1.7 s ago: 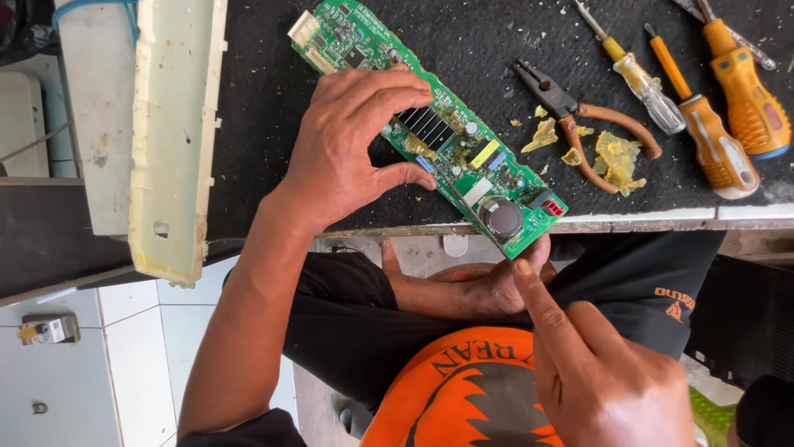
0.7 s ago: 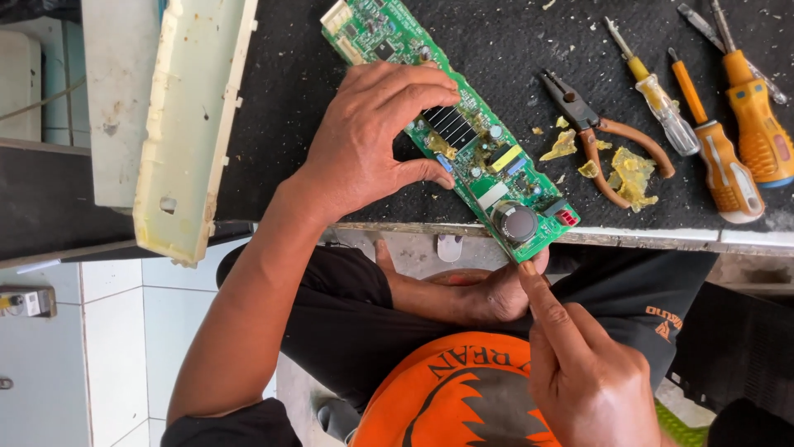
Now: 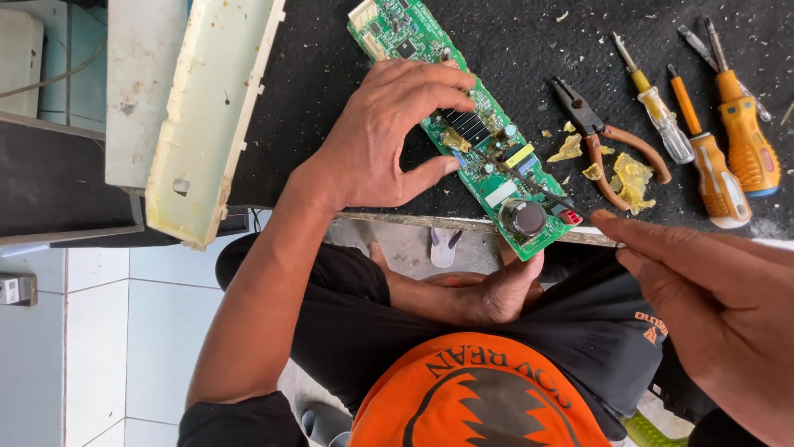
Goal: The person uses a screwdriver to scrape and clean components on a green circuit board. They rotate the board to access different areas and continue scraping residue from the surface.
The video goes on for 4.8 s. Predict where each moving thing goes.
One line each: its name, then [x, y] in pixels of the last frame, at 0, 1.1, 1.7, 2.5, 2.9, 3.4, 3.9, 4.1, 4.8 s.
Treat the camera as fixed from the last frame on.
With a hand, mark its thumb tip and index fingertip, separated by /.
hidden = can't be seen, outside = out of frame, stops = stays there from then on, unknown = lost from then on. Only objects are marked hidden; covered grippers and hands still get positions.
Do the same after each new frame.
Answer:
green circuit board: [466, 125] [470, 126] [470, 126] [470, 126] [470, 126] [472, 124] [478, 137] [474, 146] [466, 128]
long thin screwdriver with clear handle: [586, 217] [581, 255] [630, 244] [692, 231] [682, 240] [643, 224] [678, 164] [648, 158] [661, 124]
large yellow glue flake: [455, 140] [451, 117] [481, 71] [530, 84] stops
left hand: [459, 164]/[470, 109] [459, 128]/[453, 123] [479, 95]/[477, 73] [506, 88]/[502, 90] [458, 158]/[464, 145] [466, 148]/[465, 138] [491, 126]/[490, 128] [487, 145]/[482, 151] [493, 117]/[481, 121]
right hand: [633, 253]/[599, 216] [616, 302]/[606, 265] [688, 290]/[691, 248] [699, 278]/[708, 238] [681, 284]/[697, 239] [604, 270]/[630, 235] [606, 227]/[659, 182] [590, 213]/[634, 171] [624, 154]/[633, 141]

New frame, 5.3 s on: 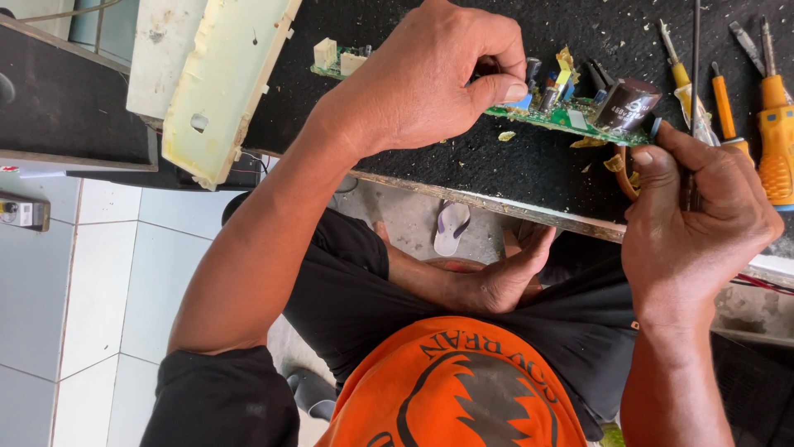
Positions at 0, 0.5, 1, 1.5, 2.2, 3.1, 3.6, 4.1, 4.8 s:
green circuit board: [486, 99] [486, 96] [478, 99] [493, 104] [490, 120] [526, 112] [497, 113] [537, 127] [532, 132]
long thin screwdriver with clear handle: [693, 118] [696, 115] [680, 60] [672, 35] hidden [527, 256] [540, 254] [550, 244] [543, 233]
left hand: [520, 87]/[504, 91] [521, 85]/[504, 91] [506, 92]/[503, 93] [494, 106]/[502, 99] [488, 120]/[487, 111] [546, 259]/[539, 216] [463, 186]/[472, 137] [514, 189]/[497, 146] [540, 121]/[534, 115]
right hand: [653, 144]/[665, 130] [654, 137]/[665, 124] [647, 91]/[649, 72] [623, 56]/[633, 47] [624, 49]/[613, 68] [547, 300]/[549, 263] [545, 285]/[545, 236] [555, 278]/[556, 227] [542, 257]/[547, 211]

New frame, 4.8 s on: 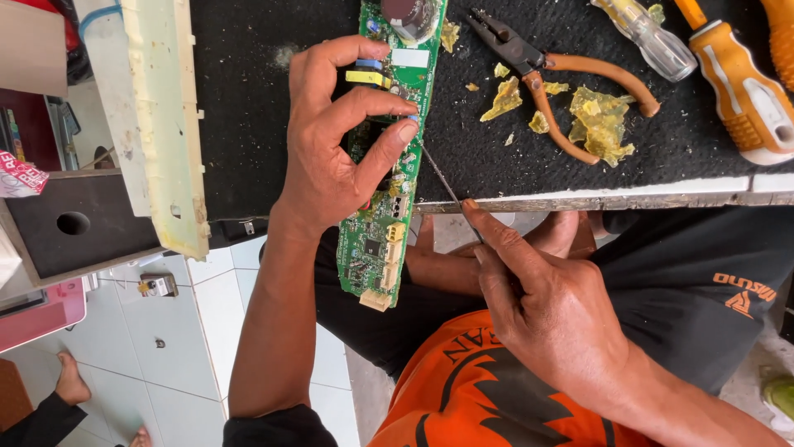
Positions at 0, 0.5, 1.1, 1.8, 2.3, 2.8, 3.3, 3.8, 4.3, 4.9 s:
long thin screwdriver with clear handle: [476, 231] [463, 219] [457, 210] [452, 201] [451, 220] [449, 223] [438, 198] [435, 196] [456, 200] [445, 194]
left hand: [409, 121]/[413, 112] [398, 108]/[396, 110] [397, 115]/[394, 120] [395, 112]/[393, 126] [395, 112]/[390, 127] [395, 109]/[388, 128] stops
right hand: [486, 257]/[473, 206] [485, 265]/[471, 214] [482, 258]/[463, 202] [479, 251]/[456, 195] [462, 247]/[450, 199] [451, 244]/[443, 199] [457, 246]/[447, 196] [444, 233]/[442, 193] [477, 253]/[467, 206] [473, 245]/[451, 197]

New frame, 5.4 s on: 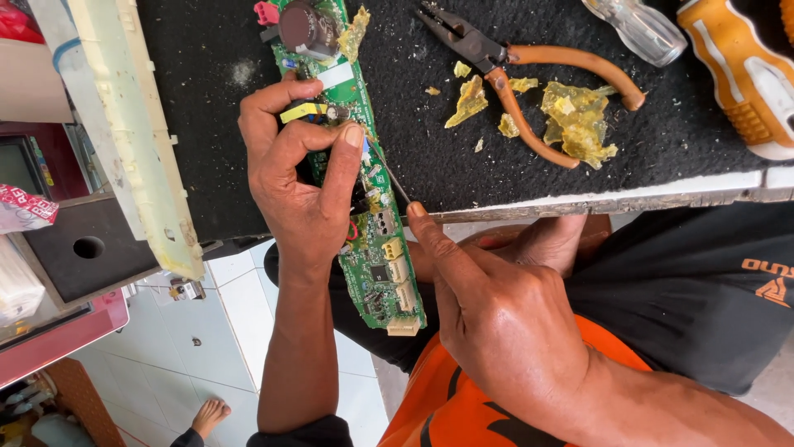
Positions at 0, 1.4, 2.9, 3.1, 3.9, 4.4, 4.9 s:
long thin screwdriver with clear handle: [411, 206] [423, 196] [434, 213] [423, 213] [411, 206] [407, 193] [425, 220]
right hand: [452, 265]/[416, 208] [465, 256]/[429, 199] [482, 269]/[443, 216] [474, 272]/[429, 218] [468, 284]/[411, 209] [452, 264]/[410, 200] [445, 246]/[417, 204]

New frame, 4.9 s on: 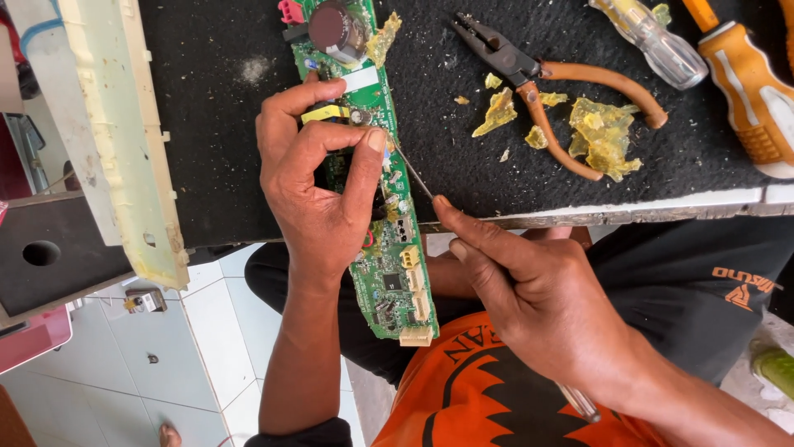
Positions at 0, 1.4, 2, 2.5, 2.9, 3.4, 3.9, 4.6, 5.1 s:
long thin screwdriver with clear handle: [449, 226] [460, 245] [451, 240] [434, 239] [444, 237] [420, 211] [430, 233] [443, 229] [477, 196]
right hand: [468, 252]/[441, 210] [475, 251]/[442, 209] [464, 251]/[438, 207] [442, 264]/[430, 219] [456, 250]/[433, 206] [440, 265]/[431, 216] [435, 254]/[423, 211] [445, 246]/[430, 203] [491, 205]/[446, 185]

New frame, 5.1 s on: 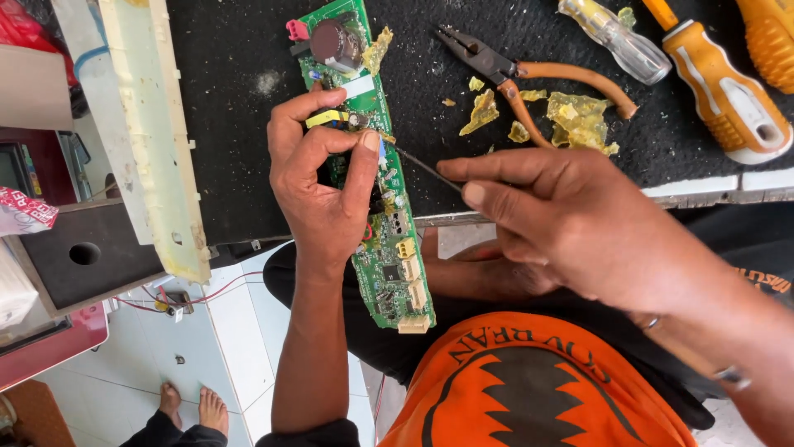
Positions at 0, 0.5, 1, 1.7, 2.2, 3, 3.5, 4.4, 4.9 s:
green circuit board: [370, 166] [371, 167] [371, 163] [377, 168] [380, 167] [370, 169] [327, 186] [337, 188] [318, 187]
long thin screwdriver with clear handle: [460, 190] [414, 186] [452, 211] [529, 238] [518, 245] [477, 249] [494, 273] [441, 261] [453, 258]
small yellow glue scrap: [387, 137] [387, 137] [387, 137] [393, 129] [380, 98] [434, 133] stops
left hand: [368, 136]/[366, 154] [368, 137]/[364, 158] [368, 138]/[367, 146] [387, 143]/[387, 139] [368, 104]/[369, 99] [431, 218]/[363, 130] [371, 235]/[312, 148] [371, 235]/[337, 161] [330, 246]/[327, 171]
right hand: [471, 197]/[433, 182] [442, 243]/[426, 192] [459, 226]/[442, 180] [533, 258]/[527, 207] [527, 270]/[517, 222] [503, 295]/[487, 250] [512, 303]/[496, 258] [456, 280]/[429, 235] [463, 277]/[442, 229]

